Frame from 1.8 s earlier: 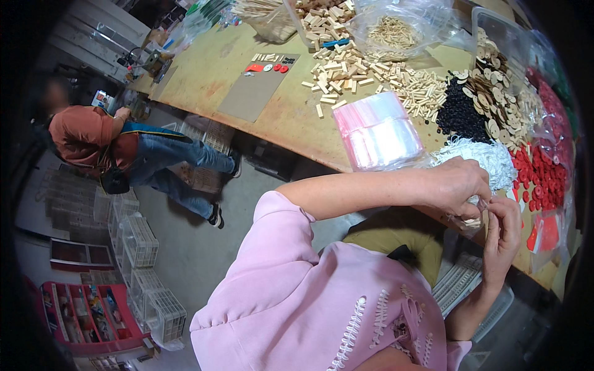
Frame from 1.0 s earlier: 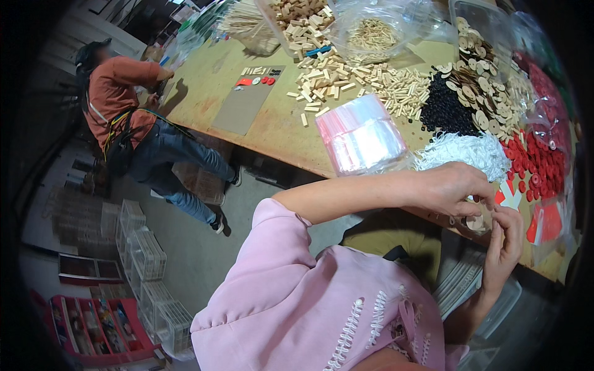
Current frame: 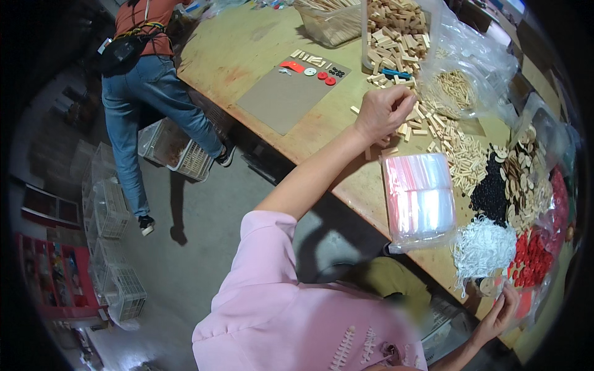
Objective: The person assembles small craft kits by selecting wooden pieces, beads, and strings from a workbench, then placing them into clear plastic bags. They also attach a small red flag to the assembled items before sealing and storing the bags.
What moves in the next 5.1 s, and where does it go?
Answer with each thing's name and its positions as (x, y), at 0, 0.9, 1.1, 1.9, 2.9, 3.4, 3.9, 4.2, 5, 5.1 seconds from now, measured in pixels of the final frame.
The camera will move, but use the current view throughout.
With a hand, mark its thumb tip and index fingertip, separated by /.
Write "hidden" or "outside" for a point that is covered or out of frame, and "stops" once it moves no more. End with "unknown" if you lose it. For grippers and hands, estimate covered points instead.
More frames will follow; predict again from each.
small clear zip bag: (489, 287) (486, 265) (485, 272) (518, 271) (534, 242) (531, 242) stops
short wooden dowel: hidden hidden hidden hidden (534, 207) (538, 238) hidden hidden hidden hidden
left hand: (413, 98)/(408, 102) (410, 116)/(407, 117) (410, 119)/(409, 117) (498, 173)/(505, 172) (532, 209)/(534, 205) (537, 231)/(541, 235) (512, 242)/(514, 245) (510, 241)/(514, 242) (531, 223)/(531, 219) (530, 221)/(530, 215)
right hand: (503, 296)/(504, 290) (504, 272)/(503, 266) (501, 280)/(502, 273) (521, 281)/(523, 279) (535, 248)/(537, 247) stops

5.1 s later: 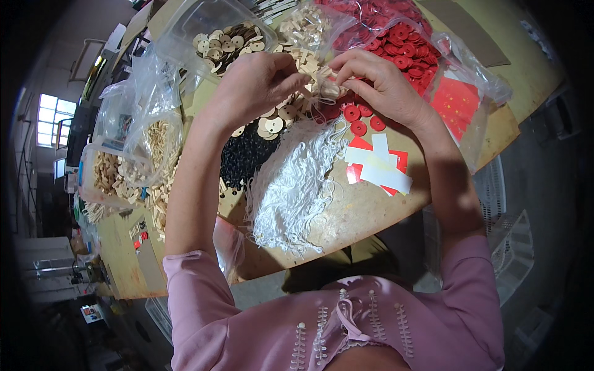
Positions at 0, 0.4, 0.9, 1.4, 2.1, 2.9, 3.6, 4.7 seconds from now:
small clear zip bag: (327, 84) (326, 87) (333, 79) (337, 78) (336, 80) (338, 79) (338, 80) (327, 79)
left hand: (295, 84)/(289, 81) (312, 58)/(311, 57) (309, 105)/(312, 98) (305, 79)/(316, 70) (305, 51)/(307, 51) (306, 107)/(306, 95) (320, 123)/(324, 115) (315, 52)/(317, 44)
right hand: (345, 84)/(345, 80) (345, 87)/(346, 83) (350, 74)/(346, 71) (356, 67)/(351, 66) (352, 70)/(346, 69) (354, 70)/(350, 68) (355, 71)/(348, 68) (345, 81)/(341, 78)

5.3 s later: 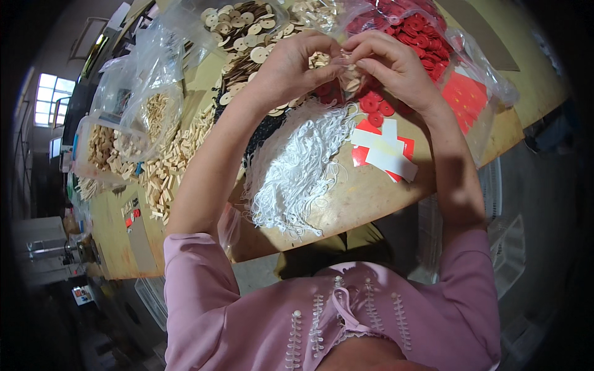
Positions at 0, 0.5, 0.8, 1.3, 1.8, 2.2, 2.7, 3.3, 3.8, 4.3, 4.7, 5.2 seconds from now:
small clear zip bag: (349, 75) (355, 65) (318, 90) (300, 224) (325, 217) (331, 208) (364, 200) (341, 211) (344, 204) (343, 202) (368, 201) (375, 190)
left hand: (337, 69)/(340, 49) (274, 212)/(280, 195) (297, 238)/(283, 204) (312, 229)/(317, 208) (331, 240)/(296, 183) (342, 222)/(339, 195) (359, 193)/(355, 185) (334, 201)/(341, 189) (330, 207)/(327, 163) (349, 207)/(349, 185) (373, 219)/(386, 173) (375, 100)/(370, 77)
right hand: (360, 61)/(354, 60) (372, 47)/(367, 44) (355, 80)/(344, 80) (322, 230)/(313, 231) (350, 217)/(344, 214) (363, 208)/(359, 203) (380, 191)/(373, 187) (356, 209)/(349, 205) (366, 198)/(364, 194) (366, 212)/(358, 209) (386, 204)/(384, 201) (394, 191)/(391, 190)

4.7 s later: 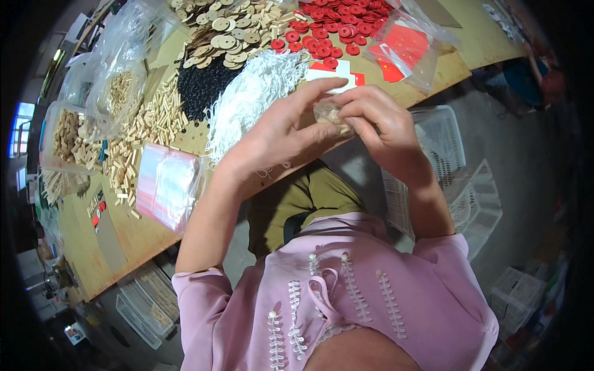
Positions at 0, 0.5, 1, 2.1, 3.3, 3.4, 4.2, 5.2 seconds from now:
small clear zip bag: (331, 115) (336, 111) (335, 110) (281, 143) (307, 133) (308, 133) (323, 181) (298, 142)
red plastic discs: hidden hidden (322, 47) (280, 131) (304, 128) (305, 129) (322, 178) (303, 135)
left hand: (340, 127)/(343, 86) (325, 54)/(320, 36) (325, 56)/(320, 46) (281, 137)/(280, 111) (311, 139)/(303, 127) (311, 139)/(304, 127) (315, 187)/(324, 172) (318, 164)/(307, 126)
right hand: (348, 118)/(346, 114) (354, 110)/(351, 107) (352, 105)/(351, 102) (309, 131)/(300, 130) (323, 128)/(316, 130) (325, 128)/(317, 129) (338, 180)/(332, 177) (315, 135)/(310, 129)

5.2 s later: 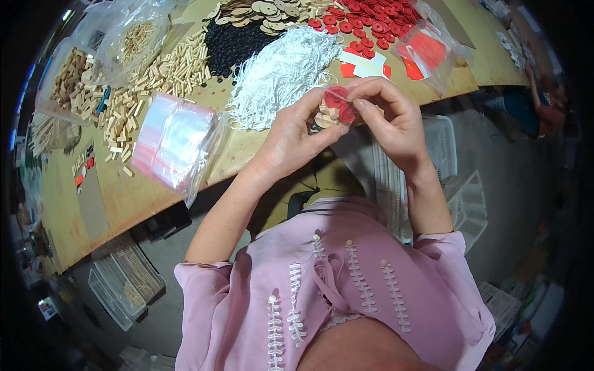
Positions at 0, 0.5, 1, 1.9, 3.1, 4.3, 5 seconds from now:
small clear zip bag: (333, 109) (332, 115) (329, 117) (332, 116) (327, 119) (332, 130) (328, 142)
red plastic discs: (340, 103) (342, 111) (344, 114) (346, 113) (341, 120) (339, 129) (338, 144)
left hand: (348, 134)/(341, 98) (338, 138)/(338, 106) (333, 134)/(334, 101) (337, 132)/(337, 114) (332, 133)/(329, 103) (332, 133)/(321, 93) (336, 147)/(335, 114)
right hand: (354, 103)/(350, 97) (351, 99)/(344, 96) (359, 109)/(350, 102) (359, 106)/(353, 100) (350, 126)/(345, 115) (352, 123)/(347, 117) (352, 137)/(352, 130)

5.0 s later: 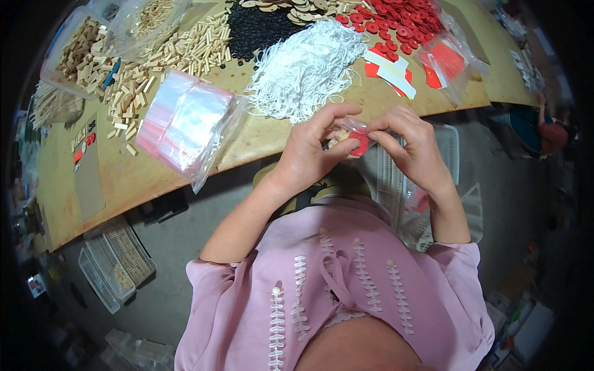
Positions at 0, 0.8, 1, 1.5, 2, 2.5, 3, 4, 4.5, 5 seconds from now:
small clear zip bag: (348, 138) (345, 100) (348, 107) (344, 115) (337, 120) (333, 120) (336, 117) stops
red plastic discs: (358, 142) (354, 104) (357, 109) (345, 114) (341, 120) (338, 119) (340, 115) stops
white string: hidden (253, 63) (235, 37) (355, 103) (346, 105) (342, 107) (338, 109) hidden hidden hidden
left hand: (356, 145)/(357, 111) (251, 69)/(249, 66) (233, 56)/(231, 50) (334, 112)/(339, 102) (332, 130)/(338, 109) (337, 132)/(344, 107) (336, 121)/(332, 102) (320, 111)/(326, 101) (320, 108)/(328, 98) (320, 111)/(328, 104)
right hand: (373, 136)/(374, 129) (373, 103)/(370, 98) (373, 108)/(372, 102) (358, 118)/(354, 111) (353, 121)/(349, 114) (353, 118)/(350, 113) (355, 112)/(351, 109) (389, 88)/(392, 77) (395, 86)/(397, 80) (394, 89)/(397, 85)

